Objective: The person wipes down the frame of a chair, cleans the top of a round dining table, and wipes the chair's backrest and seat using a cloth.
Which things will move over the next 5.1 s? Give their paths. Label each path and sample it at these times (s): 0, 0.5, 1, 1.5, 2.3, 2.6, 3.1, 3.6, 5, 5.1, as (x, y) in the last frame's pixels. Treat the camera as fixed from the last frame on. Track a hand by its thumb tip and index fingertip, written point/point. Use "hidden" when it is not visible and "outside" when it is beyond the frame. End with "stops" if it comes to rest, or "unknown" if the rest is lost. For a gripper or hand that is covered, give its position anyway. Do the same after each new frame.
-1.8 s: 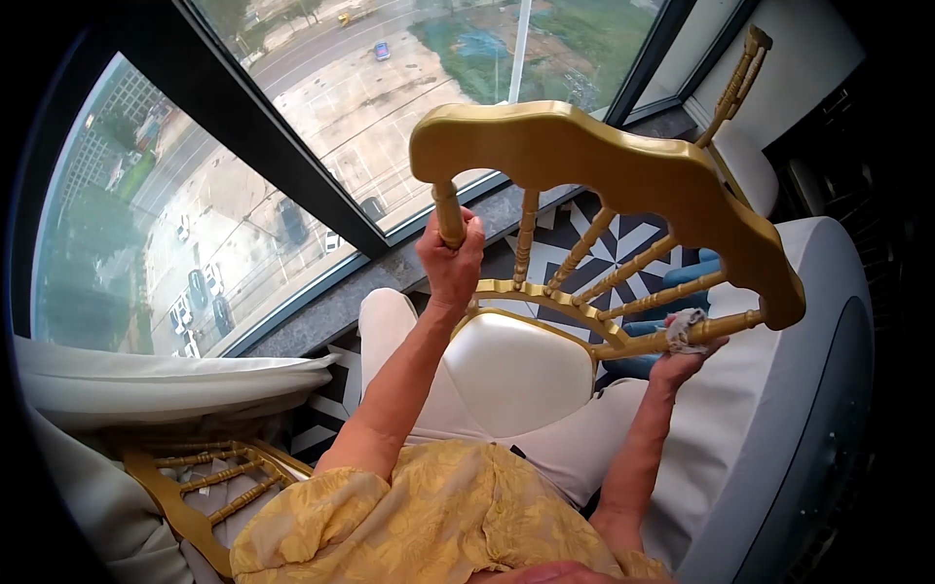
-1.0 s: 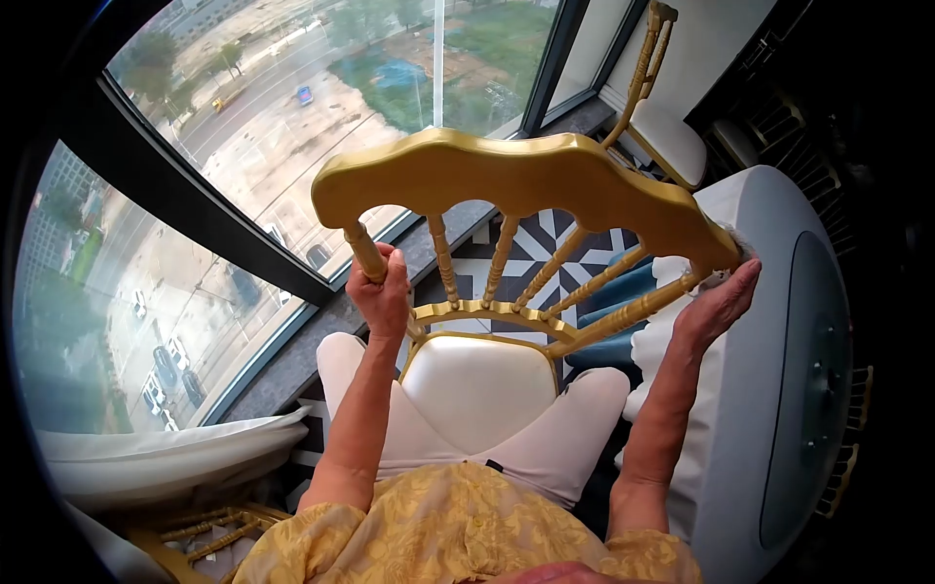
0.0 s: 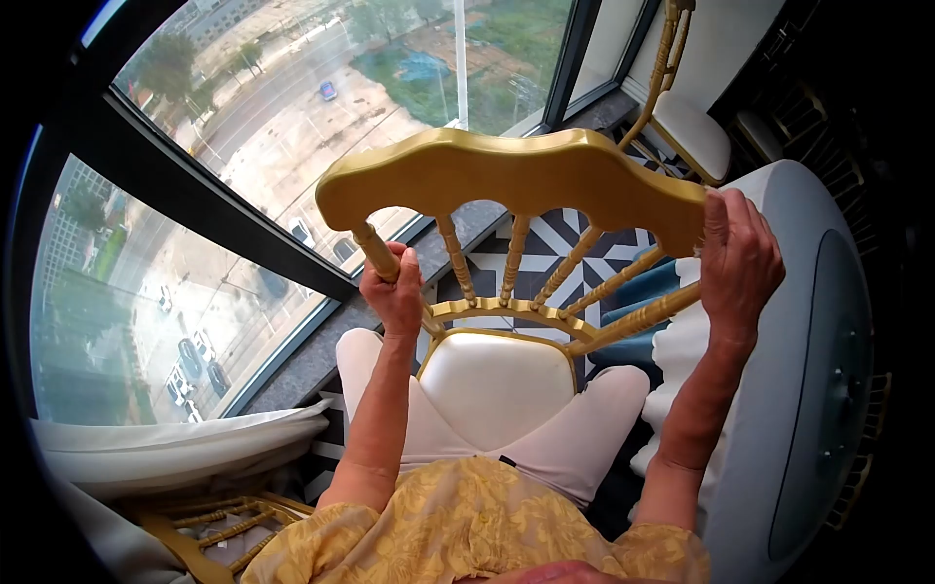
small grey-white cloth: (711, 194) (729, 225) (730, 225) (733, 224) stops
right hand: (708, 196)/(720, 211) (751, 212)/(737, 221) (754, 213)/(738, 220) (755, 214)/(739, 221) (758, 216)/(740, 216) (758, 215)/(739, 219) (760, 215)/(740, 224) (759, 213)/(741, 219) (763, 215)/(745, 212) (762, 215)/(744, 210)

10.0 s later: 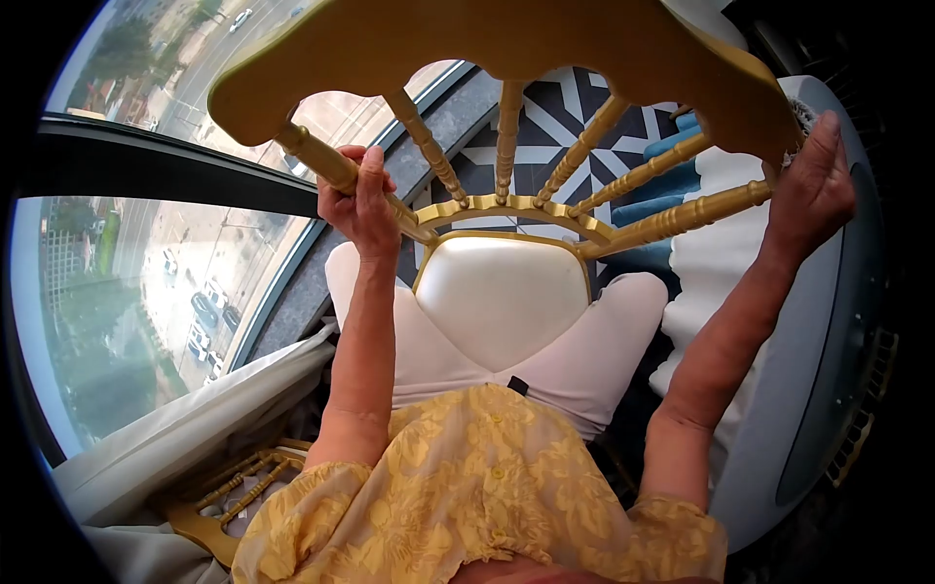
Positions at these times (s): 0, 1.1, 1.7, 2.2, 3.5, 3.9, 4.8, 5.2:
small grey-white cloth: (801, 124) (812, 116) (552, 167) (593, 131) (507, 134) (515, 104) (517, 103) (508, 171)
left hand: (376, 148)/(368, 152) (377, 150)/(366, 153) (376, 148)/(369, 151) (376, 149)/(370, 151) (480, 136)/(470, 124) (534, 126)/(509, 99) (542, 123)/(497, 88) (499, 182)/(494, 162)
right hand: (820, 120)/(802, 111) (839, 151)/(825, 100) (538, 199)/(523, 171) (575, 158)/(619, 126) (771, 254)/(792, 225) (768, 177)/(756, 171) stops

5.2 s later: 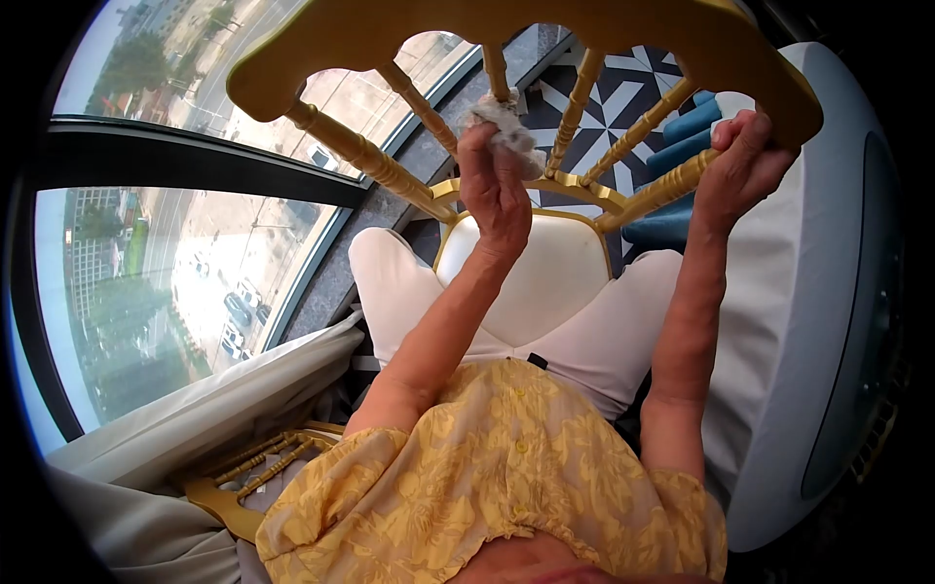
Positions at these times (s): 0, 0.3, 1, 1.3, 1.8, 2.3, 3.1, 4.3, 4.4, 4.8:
small grey-white cloth: (504, 134) (495, 110) (508, 132) (505, 98) (385, 165) (447, 119) (448, 130) (379, 166) (405, 188) (363, 153)
left hand: (496, 145)/(490, 127) (512, 103)/(480, 84) (524, 123)/(505, 122) (522, 94)/(496, 82) (388, 177)/(376, 145) (457, 117)/(433, 110) (462, 125)/(443, 118) (392, 165)/(370, 156) (418, 184)/(398, 174) (388, 148)/(353, 140)

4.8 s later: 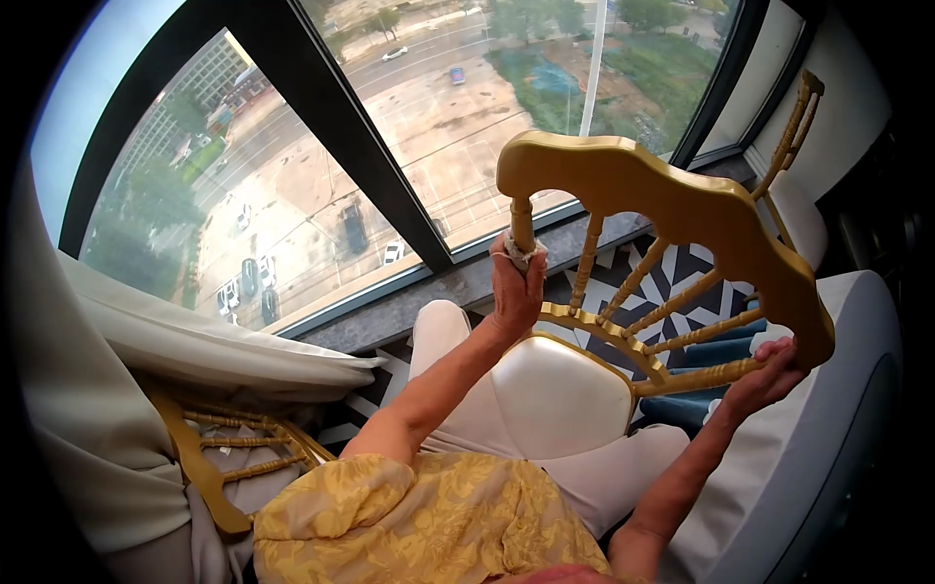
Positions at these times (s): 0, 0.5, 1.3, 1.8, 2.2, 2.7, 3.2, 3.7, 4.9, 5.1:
small grey-white cloth: (520, 251) (523, 307) (521, 281) (500, 199) (474, 157) (696, 158) (522, 137) (586, 124) (508, 146) (539, 225)
left hand: (541, 259)/(519, 236) (539, 303)/(521, 288) (539, 283)/(520, 268) (472, 198)/(515, 186) (624, 144)/(576, 143) (791, 236)/(758, 211) (665, 187)/(628, 149) (729, 211)/(664, 169) (526, 148)/(530, 157) (518, 200)/(537, 198)

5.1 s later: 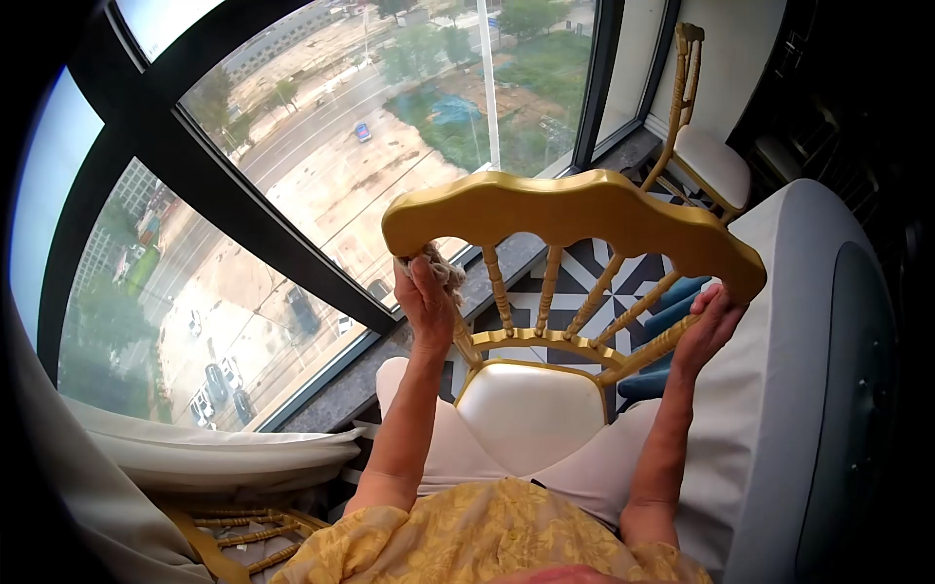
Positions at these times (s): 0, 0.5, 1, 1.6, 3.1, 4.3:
small grey-white cloth: (438, 270) (430, 263) (440, 183) (629, 180) (606, 174) (705, 293)
left hand: (411, 256)/(432, 246) (373, 242)/(421, 232) (446, 164)/(440, 176) (752, 259)/(714, 209) (613, 197)/(554, 191) (734, 366)/(720, 350)
right hand: (728, 291)/(719, 280) (729, 291)/(722, 279) (728, 291)/(719, 287) (725, 287)/(720, 284) (675, 307)/(676, 314) (674, 313)/(687, 307)

